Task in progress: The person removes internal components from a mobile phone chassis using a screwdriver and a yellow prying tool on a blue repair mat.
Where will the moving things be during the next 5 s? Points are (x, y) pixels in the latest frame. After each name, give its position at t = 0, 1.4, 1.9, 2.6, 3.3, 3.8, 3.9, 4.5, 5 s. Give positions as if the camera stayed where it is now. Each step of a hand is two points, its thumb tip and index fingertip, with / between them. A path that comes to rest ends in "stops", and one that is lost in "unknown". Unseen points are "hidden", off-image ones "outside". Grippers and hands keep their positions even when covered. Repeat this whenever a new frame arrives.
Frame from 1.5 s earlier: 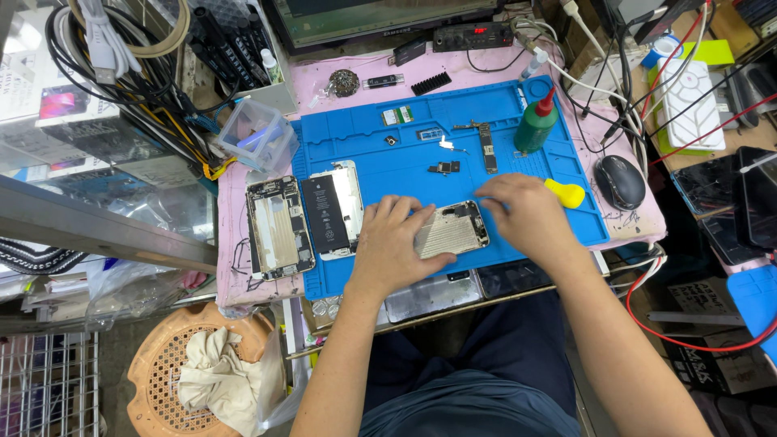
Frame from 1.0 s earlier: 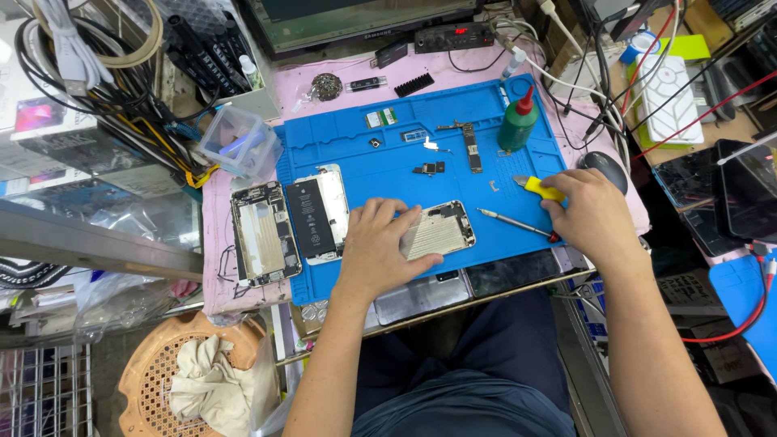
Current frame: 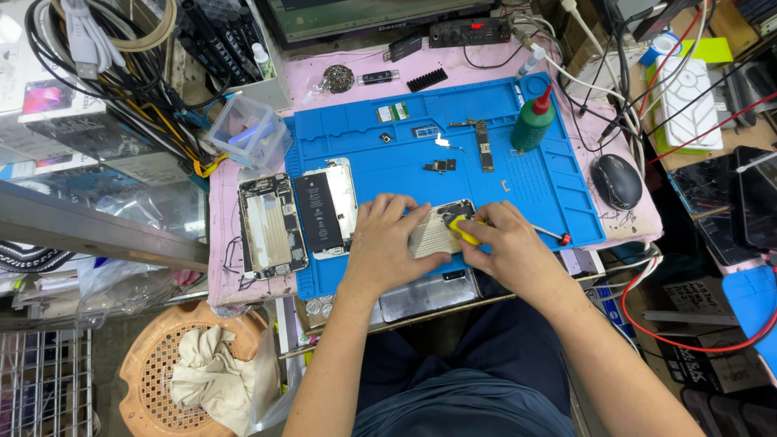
yellow prying tool: (466, 231) (463, 230) (454, 234) (543, 184) stops
left hand: (449, 263)/(427, 210) (448, 261)/(429, 210) (444, 258)/(428, 209) (450, 263)/(428, 210) (448, 263)/(426, 210) (447, 264)/(426, 210) (447, 264)/(427, 210) (449, 264)/(435, 204) (464, 199)/(442, 209)
right hand: (464, 249)/(457, 226) (457, 246)/(452, 222) (445, 250)/(451, 224) (541, 197)/(547, 178) (447, 212)/(452, 208) (451, 208)/(457, 207) (451, 209)/(455, 207) (480, 214)/(476, 193) (480, 214)/(478, 192)

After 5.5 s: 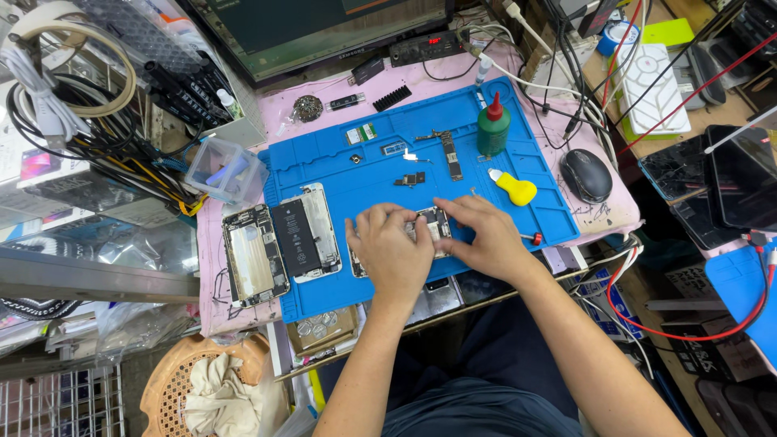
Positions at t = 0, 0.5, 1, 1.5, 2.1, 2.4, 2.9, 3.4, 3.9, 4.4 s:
left hand: (422, 220)/(415, 223) (421, 222)/(416, 227) (431, 225)/(425, 230) (436, 224)/(425, 221) (434, 223)/(428, 228) (438, 225)/(433, 228) (430, 221)/(424, 206) (423, 218)/(423, 215) (429, 225)/(419, 208) (423, 269)/(404, 214)
right hand: (439, 250)/(438, 201) (438, 268)/(430, 210) (438, 261)/(432, 209) (443, 259)/(435, 204) (443, 259)/(437, 207) (443, 256)/(437, 206) (440, 263)/(438, 203) (436, 266)/(438, 207) (436, 265)/(438, 201) (481, 226)/(476, 207)

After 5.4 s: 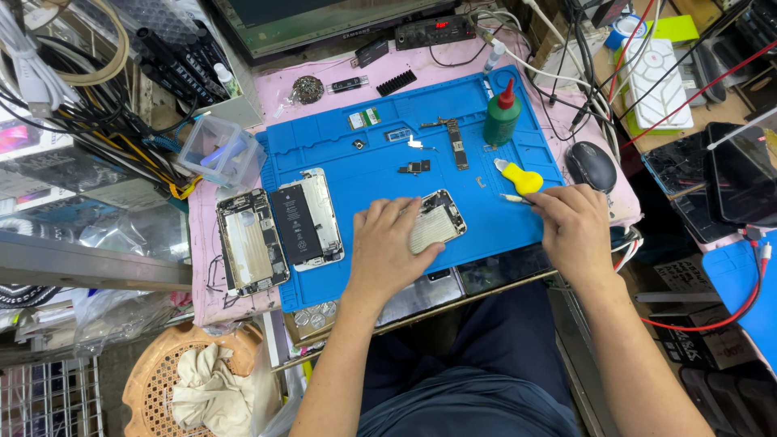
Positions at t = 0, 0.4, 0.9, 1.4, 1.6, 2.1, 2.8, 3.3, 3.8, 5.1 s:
silver phone chassis with loose flex cable: (413, 228) (412, 227) (412, 227) (412, 227) (412, 227) (435, 227) (464, 288) (423, 266) (423, 243) (420, 242)
precision screwdriver with red cap: (535, 202) (533, 204) (527, 197) (527, 203) (531, 203) (539, 205) (539, 205) (539, 205) (538, 209) (493, 210)
left hand: (441, 251)/(417, 201) (467, 225)/(464, 197) (460, 184)/(462, 184) (452, 176)/(448, 174) (430, 213)/(412, 191) (449, 259)/(405, 205) (443, 284)/(440, 254) (407, 252)/(406, 213) (417, 222)/(428, 205) (421, 241)/(416, 213)
right hand: (536, 209)/(529, 197) (532, 213)/(519, 201) (528, 206)/(519, 197) (523, 209)/(518, 199) (527, 209)/(522, 198) (498, 237)/(491, 221) (498, 265)/(485, 248) (521, 223)/(523, 211) (567, 217)/(568, 206) (496, 209)/(496, 191)

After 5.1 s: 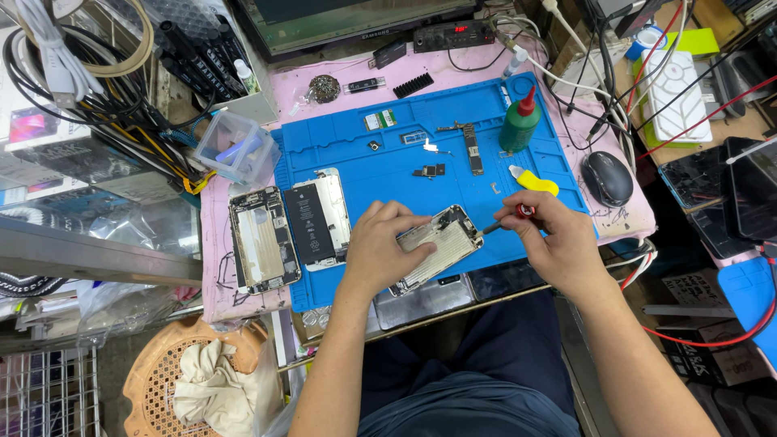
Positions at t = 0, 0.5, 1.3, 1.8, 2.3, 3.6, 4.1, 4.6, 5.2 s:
precision screwdriver with red cap: (506, 221) (496, 224) (497, 220) (497, 222) (488, 226) (495, 220) (494, 220) (477, 233) (470, 225)
right hand: (510, 220)/(510, 202) (496, 227)/(489, 206) (479, 222)/(480, 195) (480, 224)/(477, 190) (475, 236)/(460, 198) (475, 227)/(470, 191) (474, 226)/(470, 191) (469, 234)/(468, 204) (468, 228)/(469, 211)

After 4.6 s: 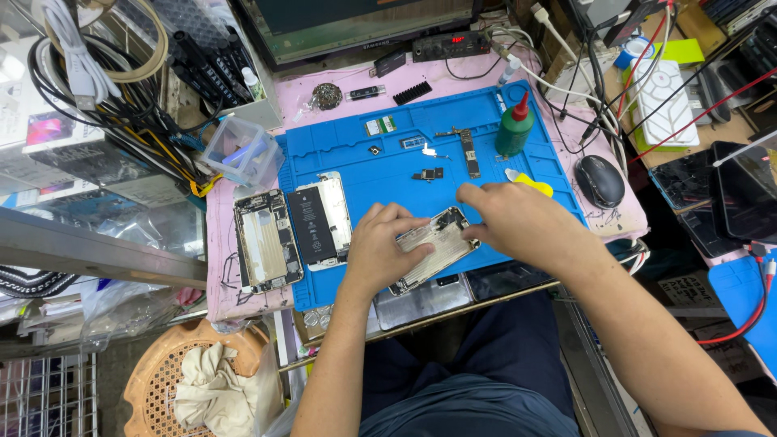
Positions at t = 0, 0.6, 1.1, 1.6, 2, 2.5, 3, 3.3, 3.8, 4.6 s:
precision screwdriver with red cap: (476, 233) (469, 226) (469, 223) (488, 219) (518, 194) (515, 218) (521, 218) (525, 219) (515, 233) (508, 234)
right hand: (467, 234)/(467, 205) (467, 228)/(467, 212) (474, 225)/(466, 211) (487, 232)/(475, 215) (513, 205)/(519, 194) (517, 230)/(490, 205) (533, 238)/(496, 208) (526, 231)/(520, 215) (509, 244)/(507, 233) (504, 244)/(502, 236)

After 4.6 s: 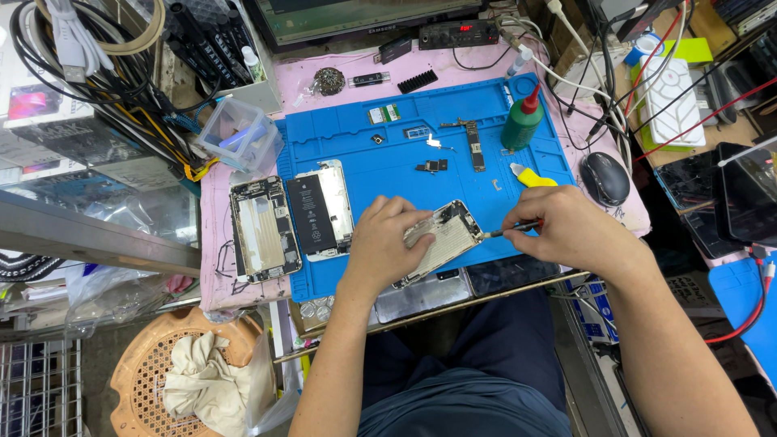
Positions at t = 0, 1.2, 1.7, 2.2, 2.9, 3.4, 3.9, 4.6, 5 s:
precision screwdriver with red cap: (514, 228) (489, 218) (492, 227) (501, 225) (514, 223) (537, 220) (536, 224) (535, 230) (525, 237)
right hand: (510, 239)/(507, 230) (475, 236)/(470, 214) (480, 239)/(479, 222) (487, 229)/(492, 205) (507, 234)/(502, 223) (537, 230)/(531, 212) (520, 233)/(497, 197) (534, 239)/(527, 225) (524, 245)/(518, 233)

